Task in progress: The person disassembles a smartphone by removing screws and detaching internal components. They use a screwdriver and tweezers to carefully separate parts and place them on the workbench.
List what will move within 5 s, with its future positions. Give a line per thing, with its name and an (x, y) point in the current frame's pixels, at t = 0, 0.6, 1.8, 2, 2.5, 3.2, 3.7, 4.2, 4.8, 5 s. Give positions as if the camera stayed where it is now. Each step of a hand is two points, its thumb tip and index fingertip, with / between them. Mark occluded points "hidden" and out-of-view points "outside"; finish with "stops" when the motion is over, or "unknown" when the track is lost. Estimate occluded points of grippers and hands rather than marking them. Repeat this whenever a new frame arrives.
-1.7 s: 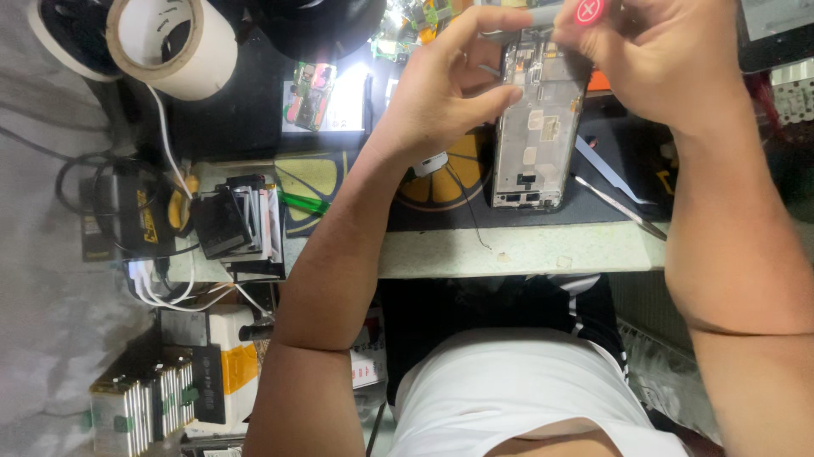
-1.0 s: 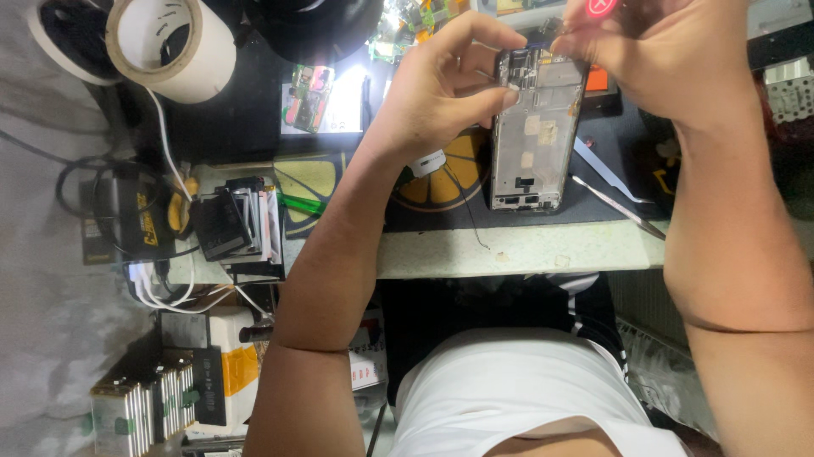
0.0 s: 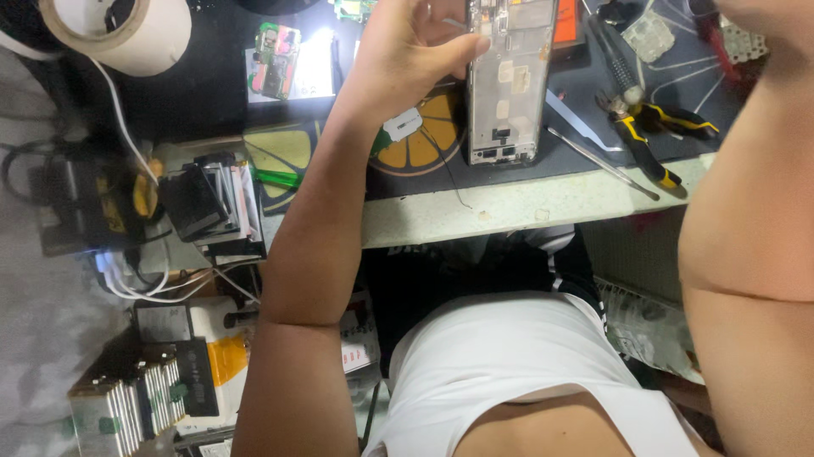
opened smartphone chassis: (509, 74) (506, 72) (496, 71) (498, 68) (499, 72) (489, 81) (463, 82) (459, 79) (467, 65) (476, 54)
silver precision screwdriver with red cap: outside (764, 20) outside outside outside outside outside outside outside outside
left hand: (481, 40)/outside (478, 37)/outside (474, 40)/outside (477, 39)/outside (476, 41)/outside (474, 37)/outside (468, 26)/outside (465, 19)/outside (464, 12)/outside (463, 6)/outside
right hand: (664, 25)/(671, 9) (765, 54)/(771, 28) outside outside outside outside outside outside outside outside

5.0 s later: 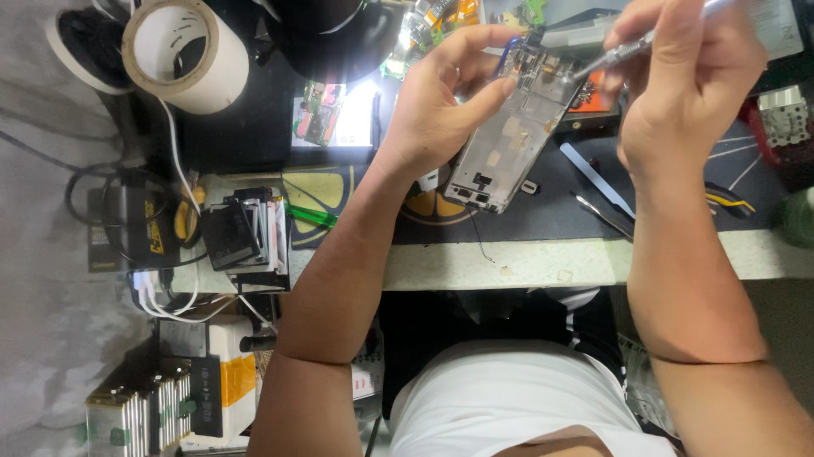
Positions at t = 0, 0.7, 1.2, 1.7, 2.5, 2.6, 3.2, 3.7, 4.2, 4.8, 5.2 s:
opened smartphone chassis: (519, 128) (519, 126) (526, 112) stops
silver precision screwdriver with red cap: (649, 42) (656, 46) (642, 40) (614, 54) (613, 49) (613, 48) (614, 54) (618, 48) (618, 51) (615, 46) (618, 56)
left hand: (511, 86)/(517, 36) (514, 86)/(520, 32) (503, 77)/(492, 35) (500, 75)/(484, 29) (500, 71)/(481, 29) (499, 71)/(480, 29) (501, 69)/(484, 26) (506, 73)/(489, 26) (506, 75)/(491, 27) (501, 72)/(488, 17) (501, 73)/(494, 14)
right hand: (687, 17)/(636, 52) (640, 42)/(613, 60) (606, 62)/(705, 2) (580, 70)/(652, 23) (583, 66)/(649, 22) (582, 66)/(647, 23) (574, 72)/(644, 30) (574, 61)/(625, 27) (567, 47)/(621, 27) (587, 57)/(644, 28) (587, 65)/(639, 38)

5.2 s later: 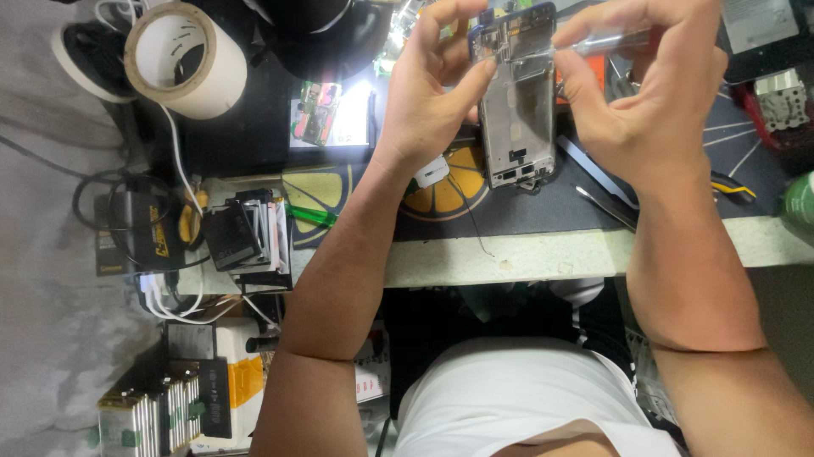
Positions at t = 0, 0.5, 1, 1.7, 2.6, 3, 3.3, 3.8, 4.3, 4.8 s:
silver precision screwdriver with red cap: (602, 43) (601, 42) (584, 75) (592, 44) (587, 44) (588, 43) (613, 24) (612, 24) (606, 30) (608, 33)
left hand: (490, 66)/(479, 7) (490, 67)/(478, 7) (491, 66)/(478, 9) (490, 66)/(477, 8) (496, 71)/(479, 15) (502, 83)/(491, 33) (502, 76)/(501, 56) (508, 71)/(510, 59) (500, 61)/(511, 42) (502, 80)/outside
right hand: (572, 54)/(621, 24) (570, 54)/(620, 24) (546, 66)/(596, 41) (562, 66)/(606, 30) (566, 58)/(604, 22) (576, 54)/(611, 26) (593, 55)/(630, 15) (591, 48)/(613, 35) (579, 55)/(603, 31) (591, 58)/(627, 19)

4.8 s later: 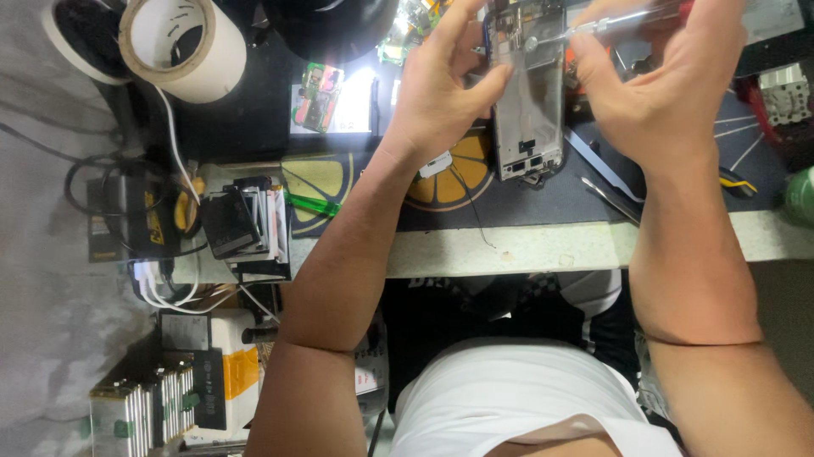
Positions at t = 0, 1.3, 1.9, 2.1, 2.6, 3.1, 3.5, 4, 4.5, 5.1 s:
silver precision screwdriver with red cap: (616, 23) (600, 39) (606, 35) (602, 36) (608, 35) (602, 28) (618, 10) (620, 15) (619, 7) (636, 11)
left hand: (508, 70)/outside (507, 72)/outside (506, 73)/outside (506, 72)/outside (508, 74)/outside (514, 75)/outside (517, 64)/(515, 36) (517, 56)/(521, 44) (505, 67)/outside (505, 70)/outside
right hand: (598, 48)/(636, 8) (566, 51)/(617, 22) (563, 56)/(614, 14) (562, 56)/(615, 17) (578, 52)/(621, 14) (584, 42)/(622, 4) (606, 35)/outside (585, 40)/(614, 14) (624, 23)/outside (613, 30)/outside

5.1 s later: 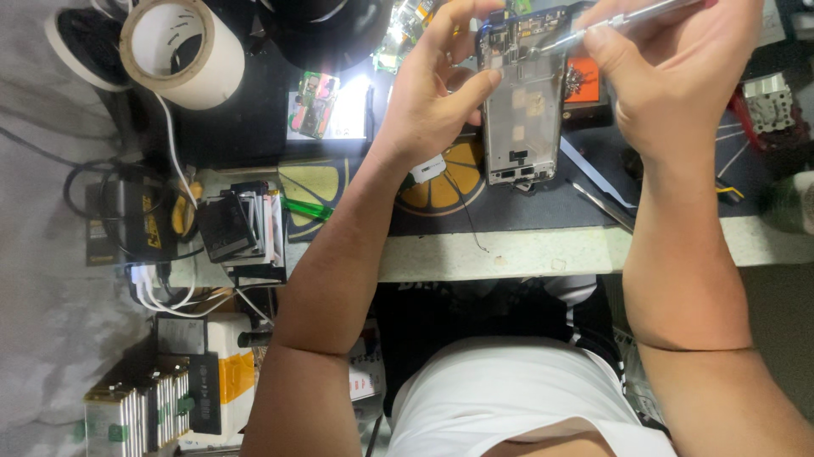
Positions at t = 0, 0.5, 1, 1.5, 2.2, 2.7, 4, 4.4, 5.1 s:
opened smartphone chassis: (523, 99) (514, 101) (513, 100) (515, 93) (522, 95) (529, 90) (511, 58) stops
silver precision screwdriver with red cap: (623, 20) (597, 44) (606, 22) (612, 31) (614, 28) (606, 41) (528, 72) stops
left hand: (495, 78)/(492, 7) (499, 80)/(487, 6) (497, 78)/(487, 3) (498, 73)/outside (497, 70)/outside (491, 61)/outside (484, 44)/outside stops
right hand: (602, 39)/(642, 5) (575, 62)/(622, 23) (584, 39)/(626, 21) (581, 50)/(651, 30) (586, 52)/(652, 27) (578, 57)/(624, 40) (529, 66)/(529, 70) stops

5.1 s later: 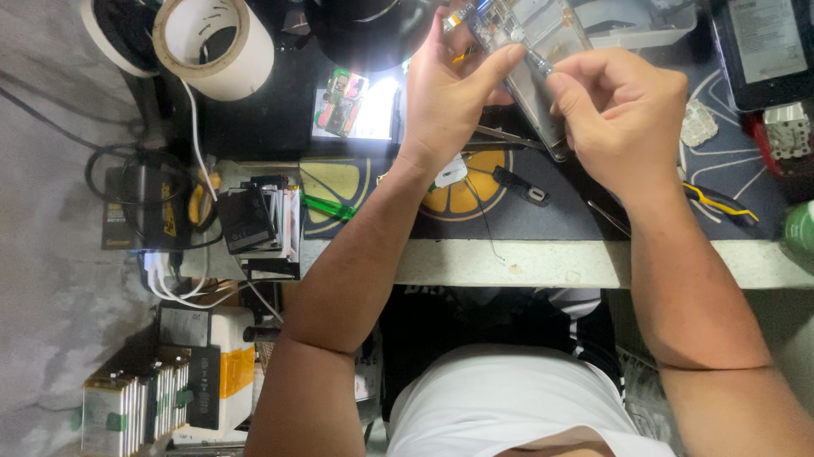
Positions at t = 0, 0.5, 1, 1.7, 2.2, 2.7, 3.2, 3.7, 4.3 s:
silver precision screwdriver with red cap: (560, 83) (549, 84) (552, 87) (565, 98) (559, 91) (566, 95) (559, 92) (565, 98) (569, 97)
left hand: (517, 52)/(494, 1) (515, 52)/outside (520, 56)/outside (526, 68)/(487, 2) stops

